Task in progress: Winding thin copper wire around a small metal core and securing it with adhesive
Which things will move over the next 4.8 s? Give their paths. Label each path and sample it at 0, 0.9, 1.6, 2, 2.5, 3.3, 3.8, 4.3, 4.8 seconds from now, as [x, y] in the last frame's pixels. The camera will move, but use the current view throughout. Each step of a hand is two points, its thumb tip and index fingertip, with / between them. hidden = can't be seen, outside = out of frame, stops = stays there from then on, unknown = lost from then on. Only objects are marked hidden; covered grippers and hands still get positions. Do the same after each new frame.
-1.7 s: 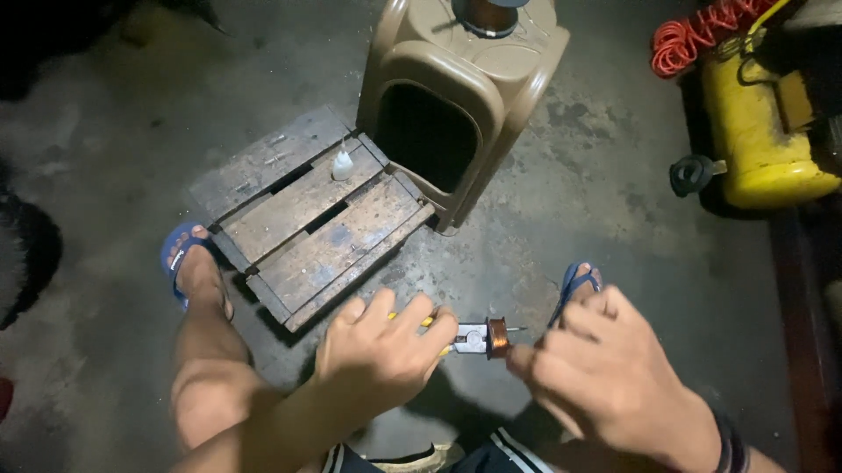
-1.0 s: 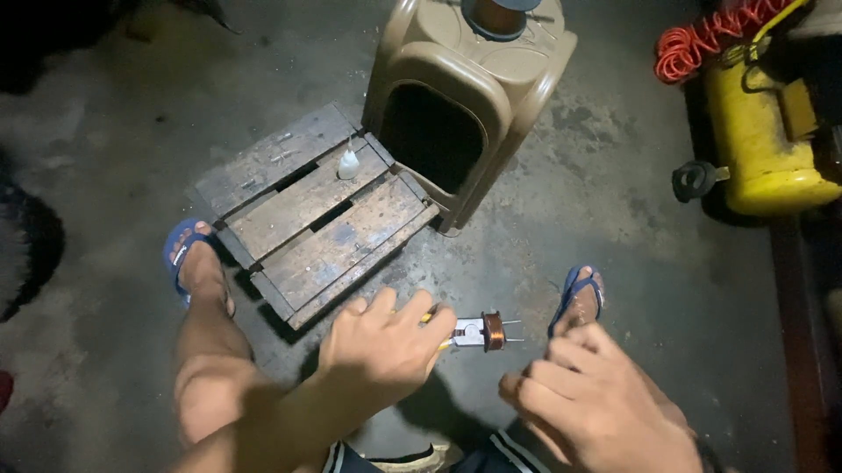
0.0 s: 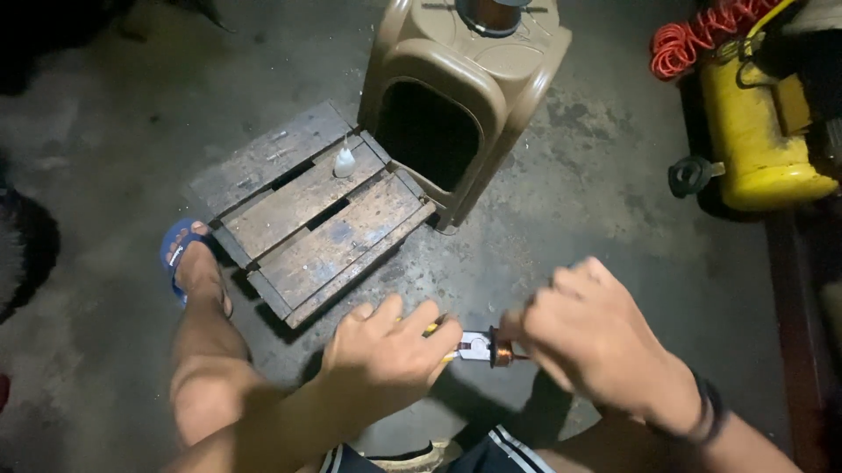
yellow-handled pliers: [466, 346] [468, 348] [462, 341] [456, 330] [462, 349] [464, 348] [467, 346] [451, 325] [459, 343]
small core wound with copper wire: [500, 348] [503, 349] [498, 343] [494, 330] [499, 351] [501, 349] [502, 347] [488, 323] [496, 342]
left hand: [451, 329]/[427, 351] [457, 325]/[430, 349] [442, 324]/[428, 335] [444, 314]/[432, 320] [447, 332]/[435, 337] [421, 327]/[422, 350] [419, 321]/[427, 344] [409, 307]/[417, 319] [432, 315]/[431, 324]
right hand: [518, 322]/[517, 335] [505, 307]/[508, 306] [527, 326]/[521, 332] [491, 349]/[494, 360] [504, 300]/[508, 303] [499, 309]/[495, 317] [544, 370]/[527, 367] [512, 396]/[500, 395] [494, 310]/[487, 320]

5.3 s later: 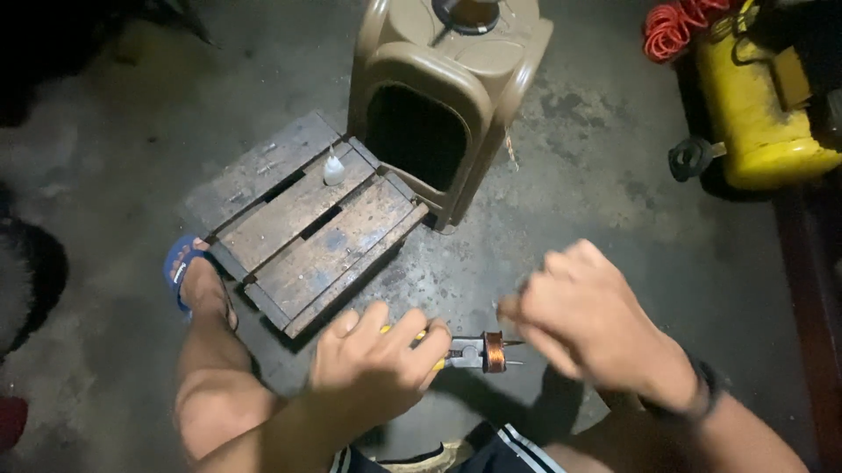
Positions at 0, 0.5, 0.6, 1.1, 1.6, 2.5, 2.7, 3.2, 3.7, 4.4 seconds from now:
yellow-handled pliers: [457, 352] [447, 335] [452, 344] [445, 334] [456, 358] [442, 337] [440, 332] [440, 339] [452, 352] [452, 351]
small core wound with copper wire: [493, 352] [481, 331] [487, 342] [480, 331] [494, 359] [481, 335] [477, 329] [479, 335] [490, 351] [488, 348]
left hand: [428, 326]/[421, 340] [394, 311]/[407, 335] [408, 326]/[411, 345] [395, 322]/[406, 336] [415, 331]/[425, 341] [428, 321]/[409, 327] [393, 319]/[410, 321] [422, 323]/[411, 323] [405, 333]/[414, 350] [411, 328]/[412, 356]
right hand: [517, 308]/[514, 320] [509, 402]/[512, 395] [528, 348]/[521, 354] [503, 379]/[504, 404] [497, 315]/[492, 325] [487, 362]/[509, 374] [520, 412]/[517, 396] [495, 337]/[511, 350] [502, 305]/[509, 314] [514, 319]/[511, 316]

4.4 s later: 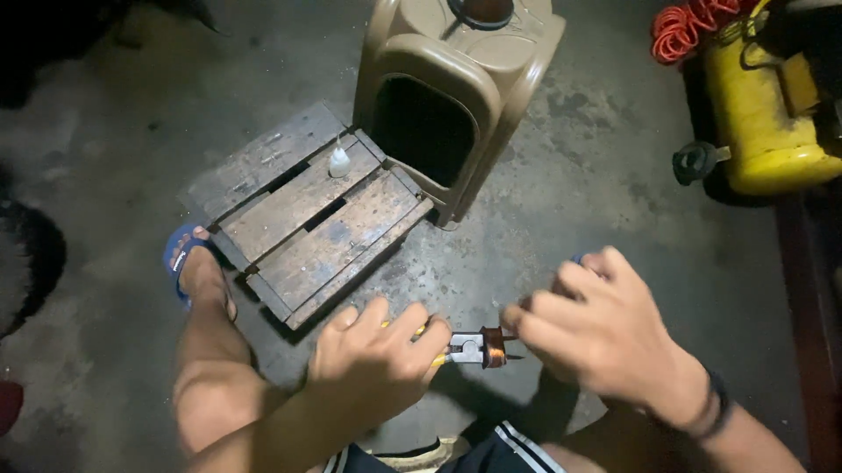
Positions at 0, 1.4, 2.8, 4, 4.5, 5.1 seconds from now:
yellow-handled pliers: [457, 348] [451, 329] [451, 339] [457, 307] [452, 309] [454, 321]
small core wound with copper wire: [493, 347] [488, 325] [484, 337] [489, 292] [482, 294] [482, 310]
left hand: [416, 325]/[416, 353] [419, 315]/[417, 311] [450, 347]/[421, 336] [460, 331]/[456, 307] [453, 336]/[443, 329] [450, 337]/[436, 347]
right hand: [520, 318]/[516, 315] [530, 384]/[537, 392] [501, 334]/[511, 336] [508, 319]/[499, 320] [508, 326]/[500, 323] [523, 321]/[521, 331]

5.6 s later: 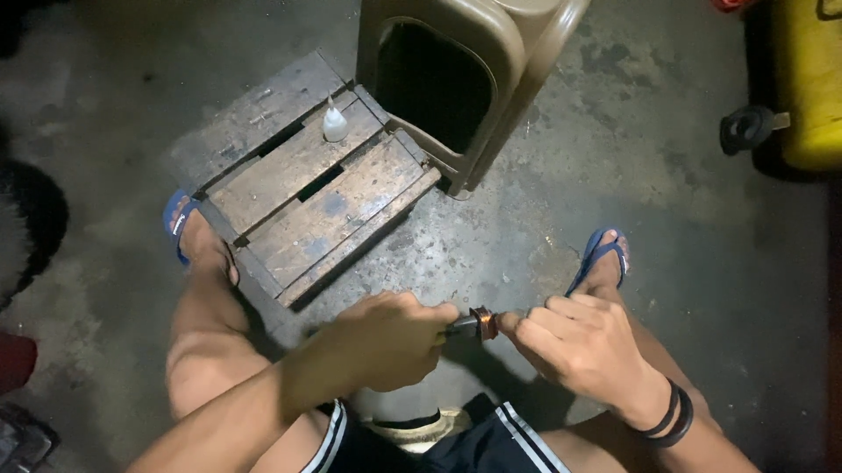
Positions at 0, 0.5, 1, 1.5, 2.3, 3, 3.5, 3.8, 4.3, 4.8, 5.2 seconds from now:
yellow-handled pliers: [457, 327] [463, 351] [476, 355] [461, 314] [461, 301] [452, 317] [463, 328] [461, 331] [464, 329] [470, 327] [478, 336]
small core wound with copper wire: [485, 323] [490, 351] [506, 358] [499, 309] [498, 288] [481, 310] [486, 328] [484, 329] [490, 332] [495, 333] [502, 342]
left hand: [436, 342]/[435, 330] [419, 353]/[439, 352] [436, 356]/[450, 350] [444, 334]/[436, 331] [474, 330]/[438, 322] [437, 341]/[429, 326] [449, 306]/[420, 335] [454, 322]/[421, 341] [421, 324]/[429, 335] [426, 310]/[433, 337] [459, 315]/[463, 312]
right hand: [515, 320]/[533, 337] [509, 325]/[506, 327] [521, 330]/[508, 335] [520, 319]/[515, 326] [518, 323]/[510, 320] [512, 320]/[513, 322] [510, 323]/[511, 327] [508, 325]/[514, 328] [509, 329]/[514, 324] [512, 330]/[510, 326] [521, 331]/[516, 331]

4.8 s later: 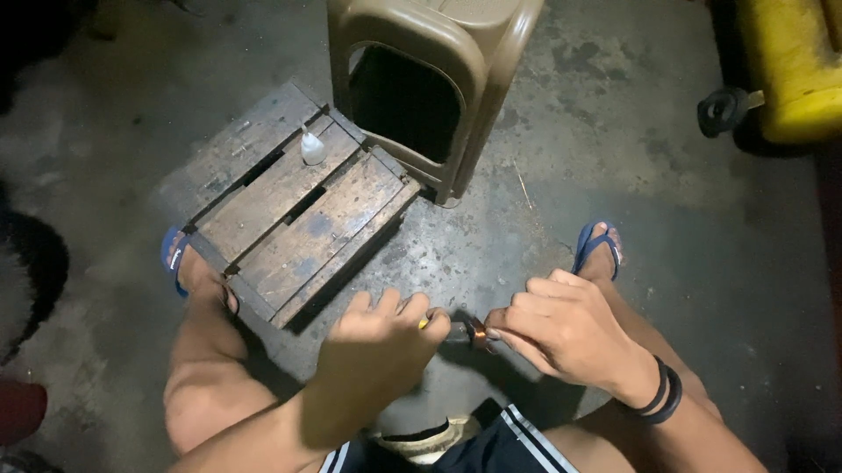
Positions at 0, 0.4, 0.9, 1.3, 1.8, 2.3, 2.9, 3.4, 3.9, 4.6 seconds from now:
yellow-handled pliers: [454, 331] [460, 339] [446, 335] [446, 334] [453, 346] [455, 349] [450, 345] [448, 342] [436, 329] [431, 316]
small core wound with copper wire: [479, 335] [484, 343] [492, 355] [491, 355] [485, 345] [488, 350] [492, 356] [489, 354] [464, 326] [452, 312]
left hand: [409, 318]/[419, 345] [440, 320]/[443, 317] [484, 349]/[514, 322] [446, 330]/[494, 335] [453, 358]/[488, 323] [460, 371]/[478, 305] [453, 358]/[490, 340] [455, 362]/[488, 337] [437, 338]/[464, 312] [424, 321]/[453, 299]
right hand: [494, 330]/[493, 326] [501, 331]/[498, 331] [502, 320]/[496, 328] [496, 318]/[494, 326] [487, 302]/[481, 302] [489, 304]/[485, 307] [489, 305]/[493, 312] [492, 304]/[490, 308] [393, 210]/[390, 163] [311, 140]/[313, 136]

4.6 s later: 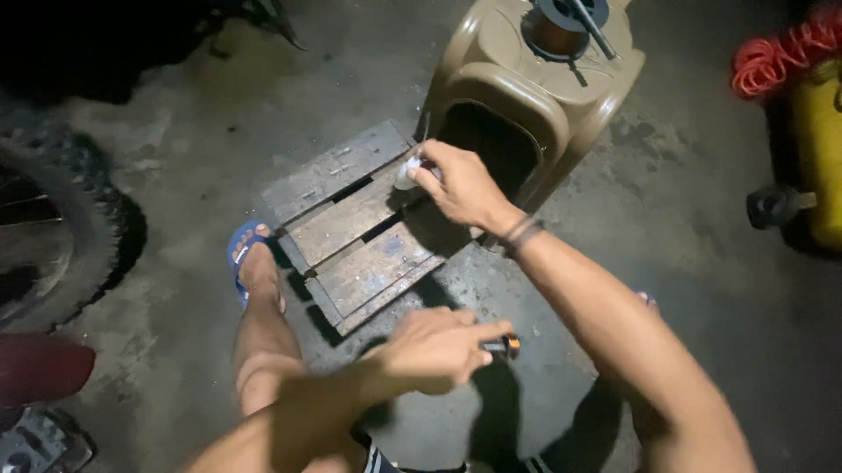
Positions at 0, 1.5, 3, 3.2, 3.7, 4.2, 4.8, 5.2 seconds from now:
yellow-handled pliers: [491, 346] [476, 315] stops
small core wound with copper wire: [512, 346] [503, 311] stops
small white glue bottle: [409, 173] [612, 358] [618, 357] [615, 359] stops
left hand: [486, 348]/[512, 333] [479, 323]/[499, 290] [483, 327]/[502, 301] stops
right hand: [410, 170]/[409, 167] [592, 362]/[592, 343] [601, 360]/[600, 342] stops

